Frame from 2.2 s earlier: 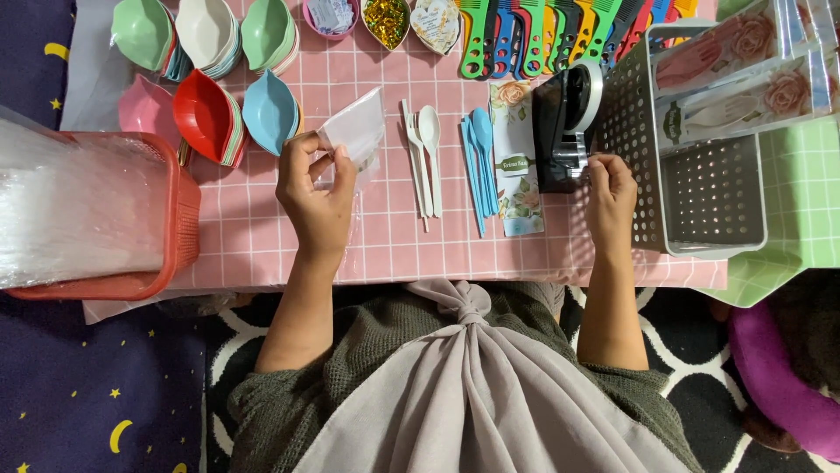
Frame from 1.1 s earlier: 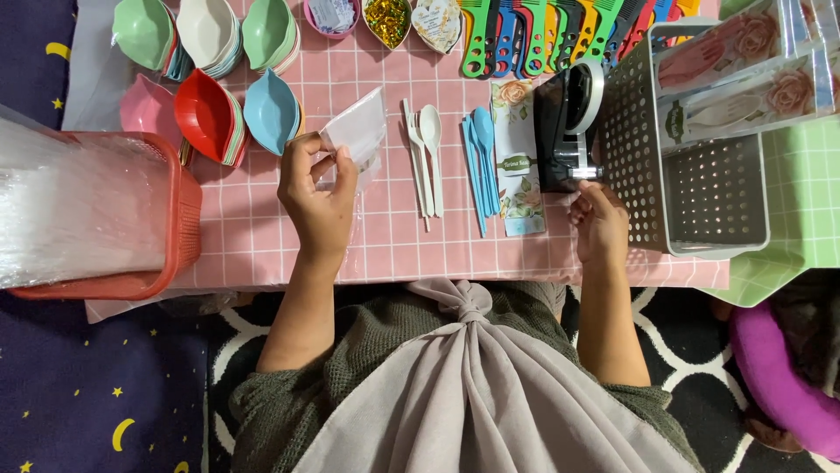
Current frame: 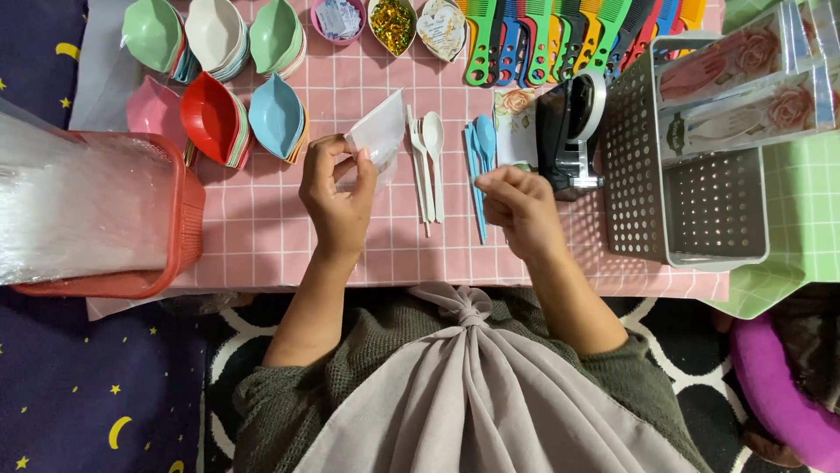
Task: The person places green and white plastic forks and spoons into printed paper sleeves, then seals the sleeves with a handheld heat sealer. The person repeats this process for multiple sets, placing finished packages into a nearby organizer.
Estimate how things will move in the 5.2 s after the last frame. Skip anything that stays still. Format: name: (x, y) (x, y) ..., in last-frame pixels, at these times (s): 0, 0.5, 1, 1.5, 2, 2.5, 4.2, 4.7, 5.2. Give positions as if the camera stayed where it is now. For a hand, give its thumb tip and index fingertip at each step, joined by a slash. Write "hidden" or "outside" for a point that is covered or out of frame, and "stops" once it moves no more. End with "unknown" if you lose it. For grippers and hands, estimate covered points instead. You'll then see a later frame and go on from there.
packaged green cutlery set: (375, 139) (381, 137) (384, 140) (377, 140) (413, 153) (450, 153) (608, 153) (771, 151) (744, 129)
left hand: (362, 148)/(355, 151) (367, 155)/(360, 155) (373, 168)/(369, 169) (365, 169)/(361, 168) (408, 173)/(400, 175) (366, 175)/(351, 149) (366, 189)/(361, 150) (313, 199)/(319, 195) (307, 196)/(314, 195)
right hand: (481, 179)/(483, 188) (390, 142)/(394, 148) (388, 142)/(397, 144) (387, 156)/(402, 160) (405, 132)/(429, 140) (526, 124)/(524, 129) (729, 146)/(727, 165) outside (800, 94)/(800, 102)

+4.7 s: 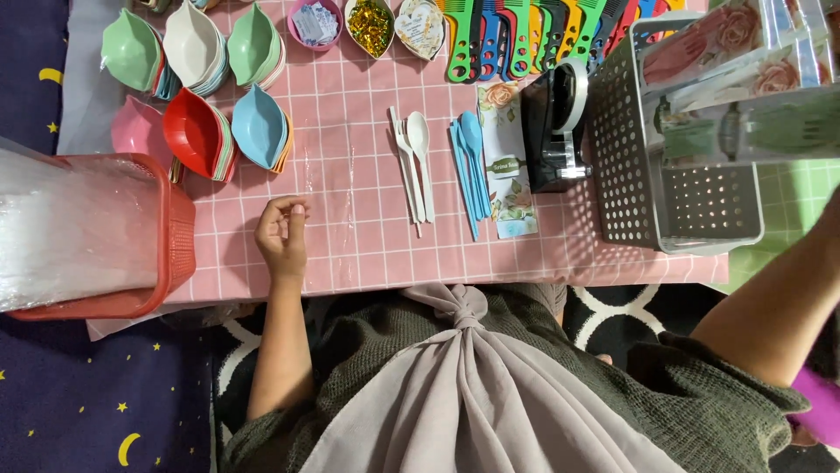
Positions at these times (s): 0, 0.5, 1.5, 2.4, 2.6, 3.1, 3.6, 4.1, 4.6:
packaged green cutlery set: (759, 129) (727, 108) (712, 107) (720, 103) stops
rose-printed paper sleeve card: (504, 152) (504, 152) (504, 152) (504, 152) (504, 152) (490, 153) (478, 145) (421, 173) (411, 173)
left hand: (298, 207)/(304, 203) (292, 205)/(299, 203) (292, 207)/(299, 204) (301, 203)/(306, 200) (301, 199)/(302, 193) (330, 197)/(292, 173) (382, 190)/(367, 170) (429, 189)/(425, 186) (428, 188)/(422, 198)
right hand: (838, 114)/(835, 111) (779, 69)/(780, 77) (768, 68)/(777, 65) (576, 163)/(573, 169) (539, 185)/(544, 190) (518, 203)/(527, 194) (506, 207)/(514, 184) (458, 187)/(463, 175) (458, 190)/(463, 200)

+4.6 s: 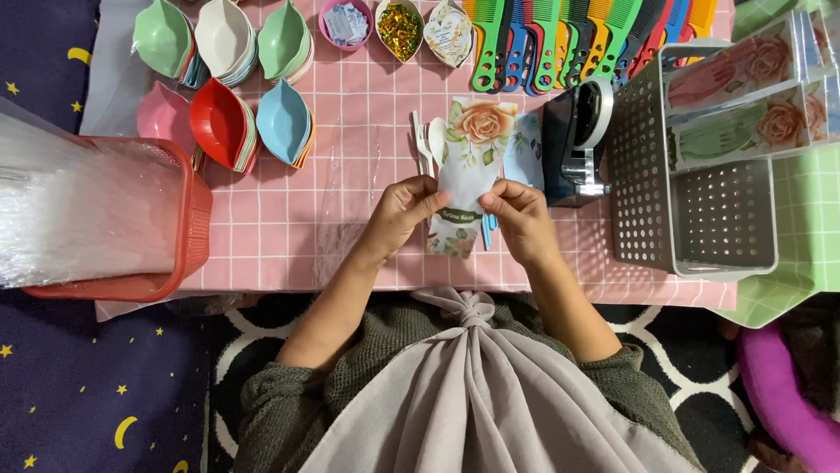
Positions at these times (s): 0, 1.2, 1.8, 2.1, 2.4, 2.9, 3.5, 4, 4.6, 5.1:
rose-printed paper sleeve card: (469, 177) (477, 180) (501, 164) (566, 83) (561, 54) (514, 71) (492, 78) (486, 90) (480, 110) (427, 107)
clear plastic bag: (349, 210) (349, 199) (383, 196) (397, 205) (397, 218) (400, 223) (397, 224) hidden hidden hidden
left hand: (453, 192)/(447, 202) (352, 188)/(323, 159) (396, 159)/(398, 159) (421, 162)/(422, 168) (433, 172)/(430, 176) (442, 179)/(438, 182) (439, 176)/(440, 176) (426, 156)/(425, 168) (426, 151)/(429, 153) (405, 153)/(423, 156)
right hand: (481, 197)/(485, 206) (494, 191)/(491, 197) (516, 176)/(515, 181) (595, 100)/(587, 109) (599, 49)/(591, 64) (542, 58)/(544, 71) (521, 71)/(518, 78) (481, 128)/(496, 125) (522, 65)/(543, 25) (450, 61)/(461, 34)

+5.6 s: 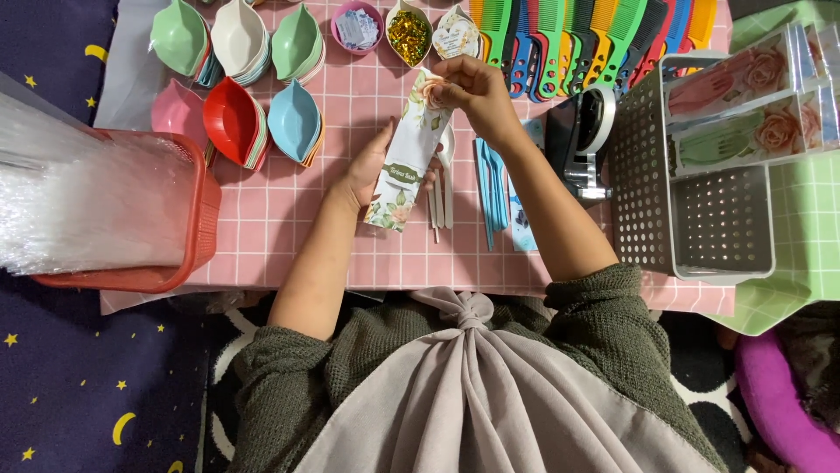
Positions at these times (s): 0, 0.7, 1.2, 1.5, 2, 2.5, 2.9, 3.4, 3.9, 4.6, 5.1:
rose-printed paper sleeve card: (409, 150) (400, 130) (396, 128) (402, 128) (405, 136) (409, 139) (409, 140) (414, 128) (410, 144) (412, 135) (404, 149)
white plastic spoon: (448, 171) (446, 167) (472, 72) (462, 38) (443, 62) (431, 89) (442, 81) (454, 72) (450, 87) (429, 119) (419, 134)
left hand: (395, 117)/(443, 151) (378, 101)/(431, 122) (375, 99)/(427, 116) (381, 100)/(434, 121) (386, 103)/(437, 124) (390, 103)/(443, 123) (383, 112)/(434, 130) (407, 159)/(408, 141) (401, 133)/(439, 147) (393, 117)/(436, 132) (379, 117)/(429, 134)
right hand: (434, 88)/(433, 75) (448, 131)/(453, 124) (511, 39)/(509, 18) outside (479, 10)/outside (457, 41)/(457, 35) (475, 32)/(471, 24) (490, 25)/(490, 12) (480, 43)/(474, 29) (446, 74)/(434, 61) (432, 89)/(422, 76)

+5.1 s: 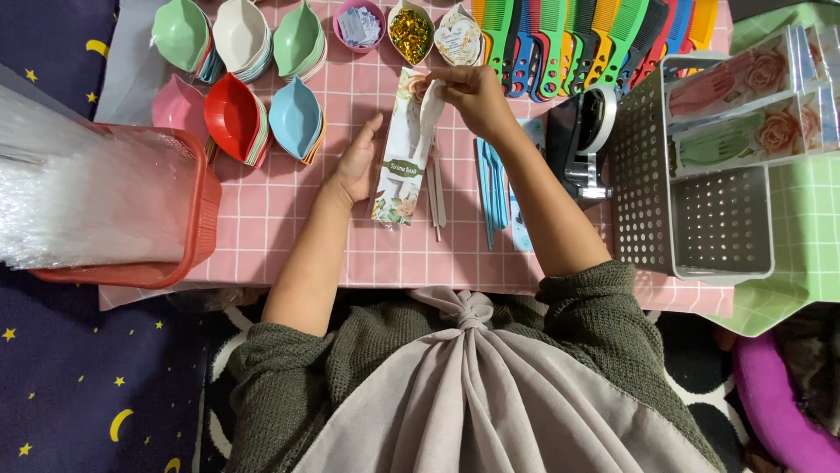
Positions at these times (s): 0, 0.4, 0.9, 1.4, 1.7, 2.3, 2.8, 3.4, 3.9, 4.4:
rose-printed paper sleeve card: (407, 147) (405, 152) (394, 147) (393, 146) (401, 147) (411, 149) (409, 150) (407, 150) (398, 151) (386, 155)
white plastic spoon: (423, 133) (418, 140) (405, 134) (405, 133) (414, 138) (428, 140) (424, 141) (419, 142) (409, 146) (395, 150)
white plastic fork: (437, 184) (437, 184) (437, 184) (458, 126) (454, 45) (444, 77) (431, 104) (408, 138) (400, 145) (384, 157)
left hand: (383, 115)/(432, 133) (383, 112)/(439, 142) (378, 102)/(426, 131) (378, 104)/(422, 134) (390, 104)/(432, 124) (399, 106)/(444, 132) (395, 106)/(442, 133) (393, 105)/(440, 136) (382, 109)/(432, 132) (365, 113)/(413, 125)
right hand: (436, 88)/(426, 75) (428, 97)/(417, 88) (440, 136)/(435, 121) (481, 74)/(477, 75) outside/(521, 2) (480, 23)/(486, 30) (449, 65)/(454, 70) (427, 94)/(425, 95) (412, 106)/(408, 98) (429, 108)/(435, 118)

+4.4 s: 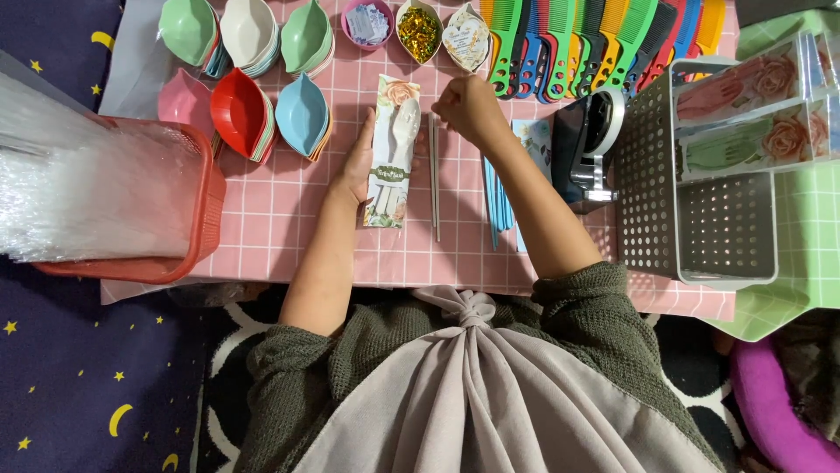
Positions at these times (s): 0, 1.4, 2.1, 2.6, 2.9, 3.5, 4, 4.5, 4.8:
rose-printed paper sleeve card: (391, 152) (386, 154) (387, 153) (420, 154) (425, 150) (423, 145) (420, 143) stops
clear plastic bag: (381, 238) (380, 238) (381, 238) (397, 234) (402, 233) (402, 238) (406, 225) stops
white plastic spoon: (400, 147) (393, 150) (395, 149) (430, 151) (434, 148) (431, 145) (429, 141) stops
white plastic fork: (396, 154) (391, 156) (392, 154) (423, 157) (426, 153) (422, 150) (420, 146) stops
white chopsticks: (434, 177) (483, 91) (480, 99) (466, 67) (459, 49) (429, 86) (416, 113) (410, 122) (409, 126)
left hand: (371, 110)/(418, 123) (362, 113)/(412, 132) (364, 111)/(416, 133) (407, 107)/(454, 141) (418, 101)/(458, 139) (415, 92)/(457, 131) (399, 87)/(452, 117) (391, 90)/(444, 112) (389, 92)/(443, 114)
right hand: (434, 106)/(441, 115) (484, 77)/(490, 40) (496, 73)/(500, 40) unknown

